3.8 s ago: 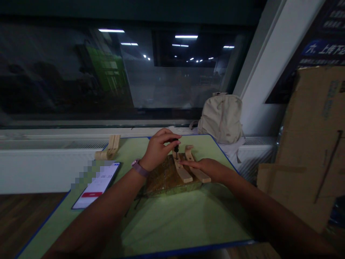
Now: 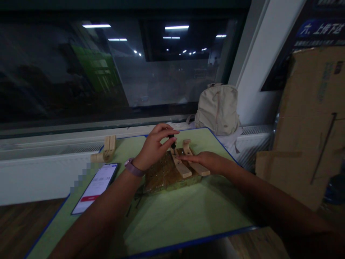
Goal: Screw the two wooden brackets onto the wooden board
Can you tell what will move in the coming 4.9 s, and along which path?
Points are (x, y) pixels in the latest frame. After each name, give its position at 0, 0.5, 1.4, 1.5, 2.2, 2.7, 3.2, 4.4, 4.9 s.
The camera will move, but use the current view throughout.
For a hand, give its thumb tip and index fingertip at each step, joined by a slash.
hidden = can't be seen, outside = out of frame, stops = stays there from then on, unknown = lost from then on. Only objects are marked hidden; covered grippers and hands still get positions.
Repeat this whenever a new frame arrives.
left hand: (175, 138)/(179, 132) (173, 138)/(178, 124) (174, 137)/(177, 133) (173, 135)/(176, 132) (176, 139)/(178, 134) (171, 133)/(175, 130) stops

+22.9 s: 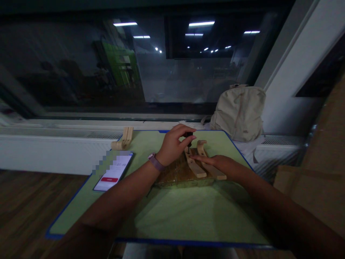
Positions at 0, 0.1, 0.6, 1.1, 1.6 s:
left hand: (196, 136)/(197, 131) (193, 135)/(198, 128) (195, 135)/(195, 131) (189, 135)/(192, 130) (187, 134)/(186, 128)

